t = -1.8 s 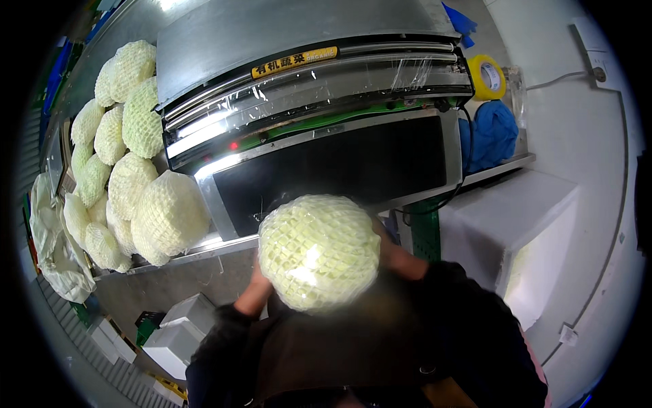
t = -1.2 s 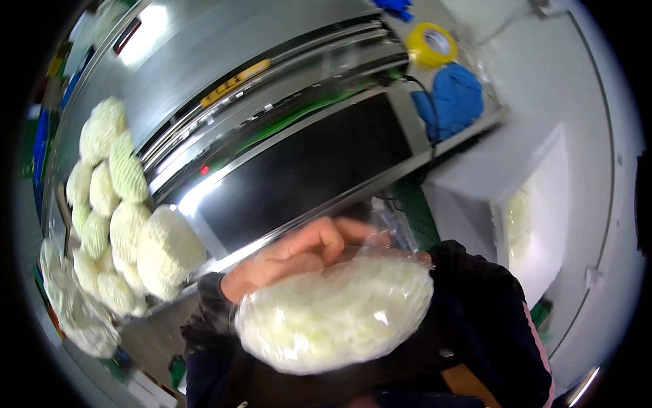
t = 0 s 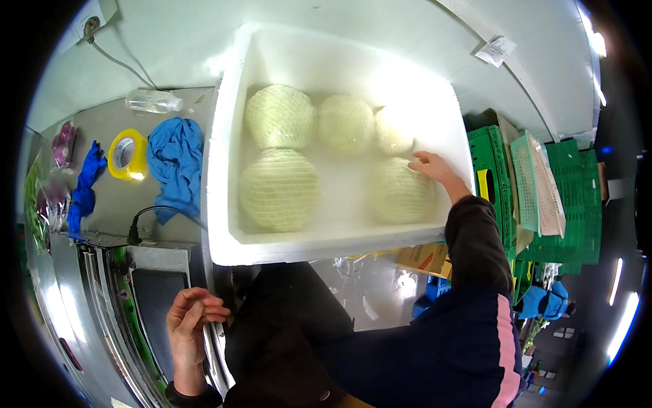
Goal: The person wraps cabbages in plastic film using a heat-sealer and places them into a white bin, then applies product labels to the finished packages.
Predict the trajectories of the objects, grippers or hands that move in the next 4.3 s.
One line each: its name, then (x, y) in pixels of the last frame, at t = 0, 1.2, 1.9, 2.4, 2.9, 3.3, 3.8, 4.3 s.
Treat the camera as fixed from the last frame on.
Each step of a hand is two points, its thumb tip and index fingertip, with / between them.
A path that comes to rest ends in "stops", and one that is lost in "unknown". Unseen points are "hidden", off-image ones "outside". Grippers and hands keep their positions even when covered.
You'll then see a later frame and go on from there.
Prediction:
white cabbage in foam net: outside outside outside (98, 396) (85, 341) (85, 341) (85, 339) (180, 365)
left hand: (197, 301)/(203, 292) outside outside unknown
right hand: (412, 170)/(417, 159) (305, 25)/(317, 22) (95, 262)/(92, 261) unknown

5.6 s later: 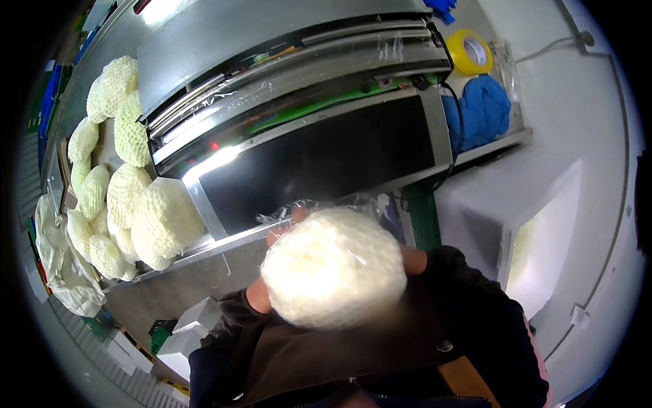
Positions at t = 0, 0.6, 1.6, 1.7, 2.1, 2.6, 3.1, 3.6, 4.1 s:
pale green cabbage in foam net and film: hidden hidden (484, 299) (484, 299) (482, 298) (489, 297) (508, 302) stops
white cabbage in foam net: (334, 268) (395, 327) (481, 259) (483, 262) (488, 266) (478, 258) (483, 265) (491, 273) (493, 276)
left hand: (300, 236)/(307, 221) (395, 282)/(411, 301) (521, 259)/(524, 250) (510, 252)/(516, 243) (493, 269)/(503, 247) (480, 246)/(491, 234) (469, 224)/(481, 220) (475, 222)/(480, 221) (491, 231)/(476, 236)
right hand: (336, 260)/(333, 254) (434, 257)/(434, 224) (500, 257)/(490, 245) (501, 258)/(492, 246) (489, 288)/(493, 286) (488, 285)/(502, 270) (480, 261)/(500, 239) (486, 276)/(504, 254) (494, 278)/(507, 257)

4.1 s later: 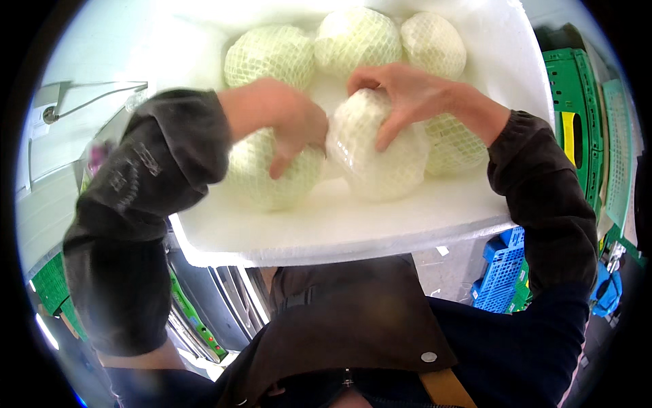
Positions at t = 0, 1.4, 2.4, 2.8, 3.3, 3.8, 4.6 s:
white cabbage in foam net: (377, 145) (368, 143) (363, 145) (363, 136) stops
large green cabbage in foam net and film: (273, 165) (271, 148) stops
left hand: (270, 172)/(314, 153) (286, 152)/(311, 99) (380, 184)/(404, 138) (368, 180)/(388, 141) (461, 109)/(459, 84) (590, 165)/(599, 148) (336, 314)/(318, 297)
right hand: (384, 143)/(359, 98) (352, 135)/(348, 100) (416, 141)/(420, 90) (413, 135)/(410, 92) unknown

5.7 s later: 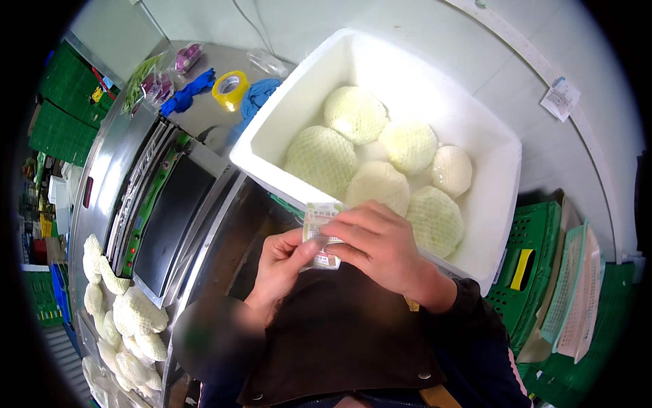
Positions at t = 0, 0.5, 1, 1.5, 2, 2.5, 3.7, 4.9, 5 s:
strip of product labels: (322, 236) (326, 210) (300, 235) (287, 220) (290, 192) (322, 215) (348, 230) (338, 248) (342, 249)
product label: hidden hidden hidden hidden hidden hidden (441, 155) (455, 166) (455, 166)
left hand: (320, 246)/(330, 236) (319, 217)/(333, 218) (304, 205)/(320, 197) (276, 227)/(283, 229) (284, 203)/(283, 206) (316, 206)/(316, 207) (339, 241)/(333, 242) (328, 248)/(325, 247) (332, 250)/(330, 246)
right hand: (336, 249)/(331, 232) (409, 171)/(406, 161) (308, 218)/(303, 198) (360, 112)/(364, 103) (336, 136)/(337, 106) (339, 210)/(340, 199) (448, 152)/(449, 149) (435, 215)/(447, 209) (435, 211)/(447, 204)

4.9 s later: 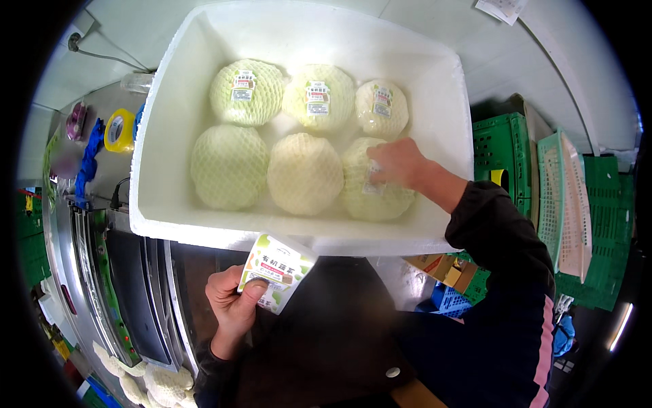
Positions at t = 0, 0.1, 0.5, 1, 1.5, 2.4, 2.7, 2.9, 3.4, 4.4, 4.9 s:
strip of product labels: (275, 271) (277, 277) (262, 322) (227, 286) (171, 305) (150, 349) (182, 307) (195, 260) (205, 233) hidden hidden
left hand: (262, 284)/(262, 277) (265, 289)/(264, 278) (297, 294)/(290, 273) (250, 304)/(246, 287) (238, 288)/(235, 283) (218, 309)/(209, 287) (192, 266)/(202, 274) (172, 239)/(183, 242) (171, 229)/(177, 219) (225, 256)/(232, 257) (248, 259)/(250, 260)
right hand: (375, 170)/(387, 158) (373, 168)/(385, 153) (312, 309)/(308, 284) (293, 165)/(296, 136) (234, 240)/(242, 227) (223, 309)/(221, 297) (225, 301)/(228, 282) (245, 314)/(244, 298) (295, 282)/(297, 266) (539, 224)/(541, 217) (535, 219)/(534, 220)

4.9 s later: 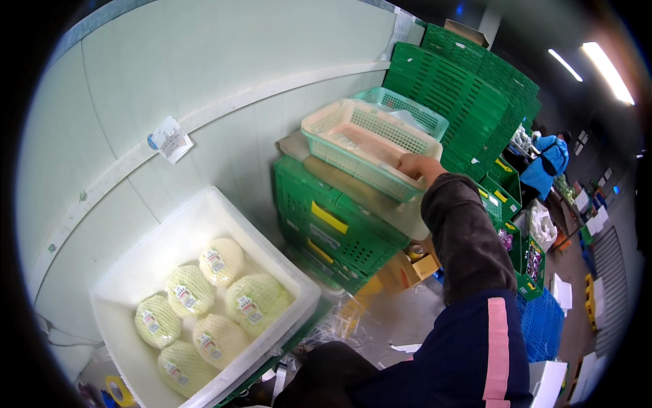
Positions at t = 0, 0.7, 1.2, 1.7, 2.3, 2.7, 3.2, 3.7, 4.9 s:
sheet of small green stickers: hidden (342, 139) (354, 137) (187, 368) (223, 385) outside outside (231, 401) (237, 402)
left hand: outside outside (268, 407)/(266, 403) (206, 379)/(199, 349) (219, 391)/(217, 381) outside outside (222, 397)/(227, 395) (228, 404)/(229, 405)
right hand: (394, 176)/(398, 175) (341, 144)/(348, 139) (355, 144)/(363, 140) (259, 351)/(241, 337) (274, 385)/(256, 368) outside/(257, 398) outside/(231, 407) (239, 388)/(224, 385) (274, 292)/(278, 285)

